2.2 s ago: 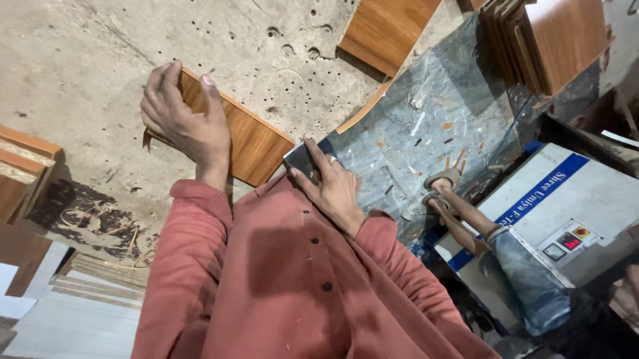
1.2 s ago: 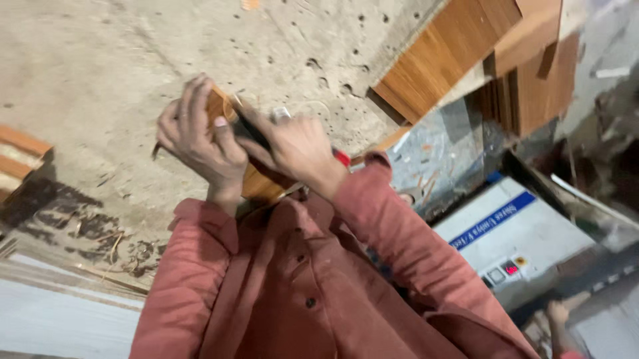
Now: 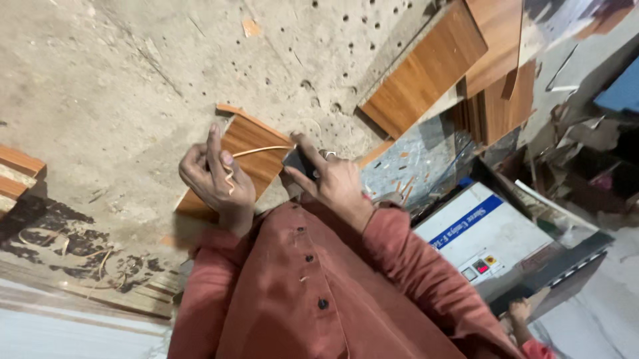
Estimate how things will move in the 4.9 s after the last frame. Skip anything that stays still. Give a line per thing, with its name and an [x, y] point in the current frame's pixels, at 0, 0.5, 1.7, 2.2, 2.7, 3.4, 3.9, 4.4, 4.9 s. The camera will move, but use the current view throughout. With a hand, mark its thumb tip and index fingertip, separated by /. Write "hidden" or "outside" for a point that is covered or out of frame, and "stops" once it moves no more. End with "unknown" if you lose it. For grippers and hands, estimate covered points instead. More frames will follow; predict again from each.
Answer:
small wood-grain panel: [243, 165] [241, 166] [271, 173] [283, 167] [280, 166] [287, 167] [286, 163] [279, 168] [276, 167]
steel plane blade with red end: [302, 162] [202, 14] [327, 208] [325, 211] [339, 209] [338, 188] [330, 171] [319, 147] [326, 160]
thin curled edge-banding strip: [255, 122] [185, 53] [121, 100] stops
left hand: [224, 151]/[213, 125] [199, 165]/[181, 137] [282, 146]/[267, 125] [289, 133]/[276, 125] [290, 135]/[276, 130] [279, 137]/[275, 130] [276, 138]/[264, 138] [278, 140]/[267, 136] [283, 143]/[276, 141]
right hand: [288, 170]/[298, 129] [193, 47]/outside [326, 202]/[324, 184] [316, 197]/[315, 182] [318, 188]/[311, 188] [329, 196]/[347, 166] [319, 177]/[340, 144] [308, 159]/[311, 118] [312, 173]/[327, 139]

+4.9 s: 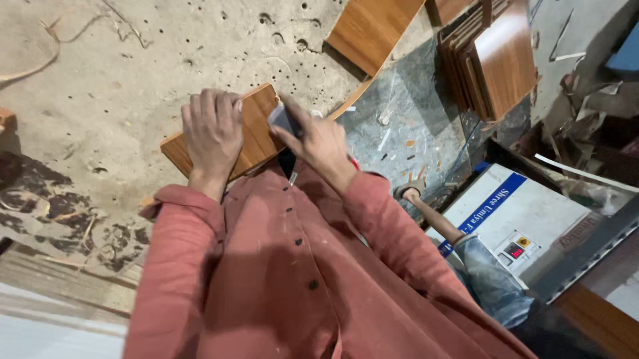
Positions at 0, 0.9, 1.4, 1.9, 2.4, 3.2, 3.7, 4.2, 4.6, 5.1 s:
small wood-grain panel: [235, 135] [176, 111] [168, 106] [200, 83] [198, 83] [169, 118] [159, 45] outside outside outside
steel plane blade with red end: [287, 122] [396, 210] [401, 206] [300, 142] [282, 119] outside [395, 84] [368, 116] [352, 70] [322, 115]
small wood-grain panel: [374, 30] [374, 30] [374, 30] [374, 30] [374, 30] [374, 30] [374, 30] [374, 30] outside [230, 62]
left hand: [239, 108]/[231, 105] [150, 116]/[89, 137] [134, 102]/[70, 139] [155, 76]/[99, 97] [165, 96]/[121, 105] [173, 116]/[119, 118] [232, 75]/outside outside [210, 60]/outside [268, 126]/[301, 89]
right hand: [273, 136]/[285, 100] [382, 216]/[390, 194] [388, 213]/[396, 191] [296, 158]/[312, 119] [268, 122]/[293, 91] outside [377, 83]/[388, 66] [372, 91]/[365, 102] [334, 73]/[354, 57] [313, 123]/[296, 104]

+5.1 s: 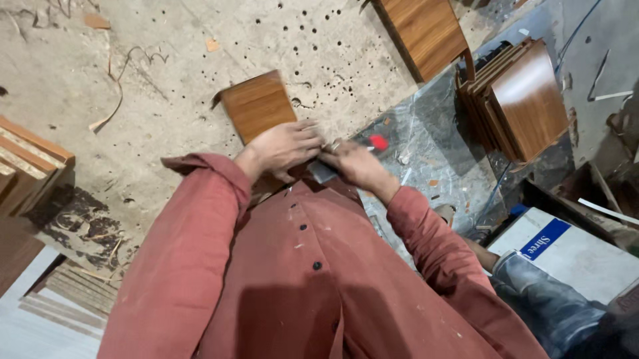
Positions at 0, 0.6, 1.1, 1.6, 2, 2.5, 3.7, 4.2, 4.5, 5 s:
steel plane blade with red end: [344, 160] [328, 177] [317, 172] [314, 167] [322, 169] [327, 169] [301, 157] [248, 127] [249, 131] [265, 133]
small wood-grain panel: [265, 120] [217, 135] [217, 132] [207, 118] [207, 114] [207, 115] [233, 130] [224, 119] [223, 137] [205, 110]
left hand: [297, 171]/[324, 138] [292, 152]/[295, 143] [284, 139]/[284, 138] [287, 135]/[285, 134] [287, 134]/[287, 130] [288, 137]/[287, 132] [213, 108]/[187, 100] [203, 113]/[188, 101] [218, 112]/[196, 98] [215, 77]/[208, 69]
right hand: [336, 167]/[320, 151] [329, 174]/[320, 167] [317, 179]/[321, 175] [313, 172]/[321, 163] [318, 173]/[326, 167] [308, 166]/[314, 170] [294, 168]/[302, 129] [239, 139]/[222, 106] [242, 144]/[237, 114] [255, 143]/[270, 103]

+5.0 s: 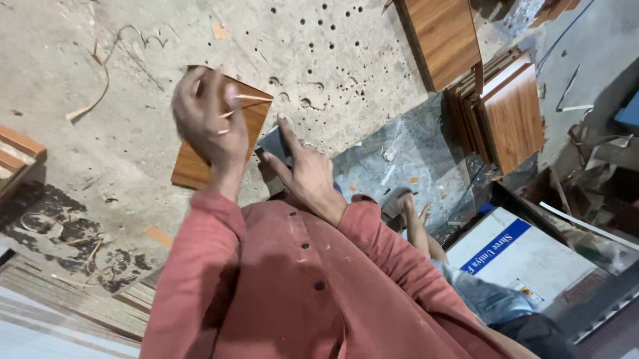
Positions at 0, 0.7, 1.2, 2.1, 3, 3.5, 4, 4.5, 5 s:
steel plane blade with red end: [277, 146] [292, 111] outside [373, 195] [304, 173] [317, 175] [350, 160] [312, 157] [305, 144]
small wood-grain panel: [225, 132] [230, 116] [244, 128] [254, 161] [257, 141] [257, 136] [259, 142] [267, 135] [258, 130]
left hand: [232, 86]/[223, 74] [189, 104]/[194, 122] [197, 124]/[211, 136] [269, 135]/[274, 118] [274, 107]/[260, 92] [277, 108]/[263, 93] [270, 106]/[257, 90] [259, 106]/[238, 94] [273, 109]/[262, 90]
right hand: [265, 155]/[284, 113] [285, 127]/[285, 82] [193, 39]/outside [371, 178]/[359, 165] [299, 175]/[305, 165] [305, 160]/[302, 159] [341, 169]/[356, 144] [297, 168]/[322, 139] [294, 154]/[308, 120]

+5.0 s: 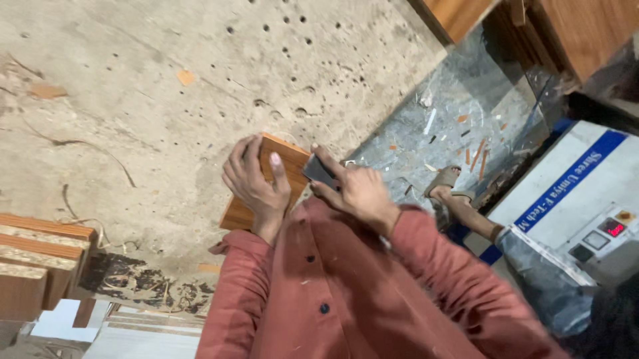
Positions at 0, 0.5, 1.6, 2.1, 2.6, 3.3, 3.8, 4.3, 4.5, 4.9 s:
steel plane blade with red end: [321, 172] [308, 172] [339, 168] [350, 162] [387, 145] [390, 105] [376, 32] [199, 63] [209, 62] [233, 60]
small wood-grain panel: [270, 182] [268, 194] [263, 185] [260, 185] [259, 172] [262, 173] [278, 167] [284, 162] [287, 151] [283, 150]
left hand: [276, 155]/[259, 136] [289, 153]/[264, 138] [319, 191]/[322, 178] [318, 181]/[310, 159] [321, 163]/[315, 148] [331, 150]/[324, 143] [275, 152]/[258, 150] [229, 152]/[226, 153] [231, 137]/[229, 142] [229, 133]/[227, 139]
right hand: [314, 188]/[317, 144] [298, 182]/[292, 140] [332, 185]/[318, 146] [348, 180]/[348, 136] [385, 153]/[388, 125] [405, 103]/[406, 71] [362, 82]/[356, 68] [250, 98]/[213, 69] [252, 91]/[213, 63] [273, 94]/[244, 70]

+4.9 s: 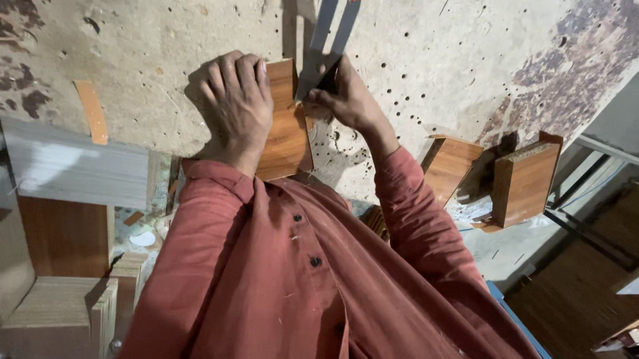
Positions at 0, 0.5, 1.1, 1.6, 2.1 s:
steel plane blade with red end: [327, 45] [335, 101] [453, 191] [373, 252] [347, 167]
small wood-grain panel: [275, 122] [276, 120] [287, 131] [284, 136] [289, 121]
left hand: [262, 61]/[253, 60] [264, 59]/[253, 59] [335, 150]/[330, 126] [249, 97]/[219, 83] [226, 75]/[186, 58]
right hand: [315, 91]/[321, 57] [325, 145]/[327, 119] [472, 225]/[483, 217] [399, 224]/[389, 207] [335, 158]/[348, 141]

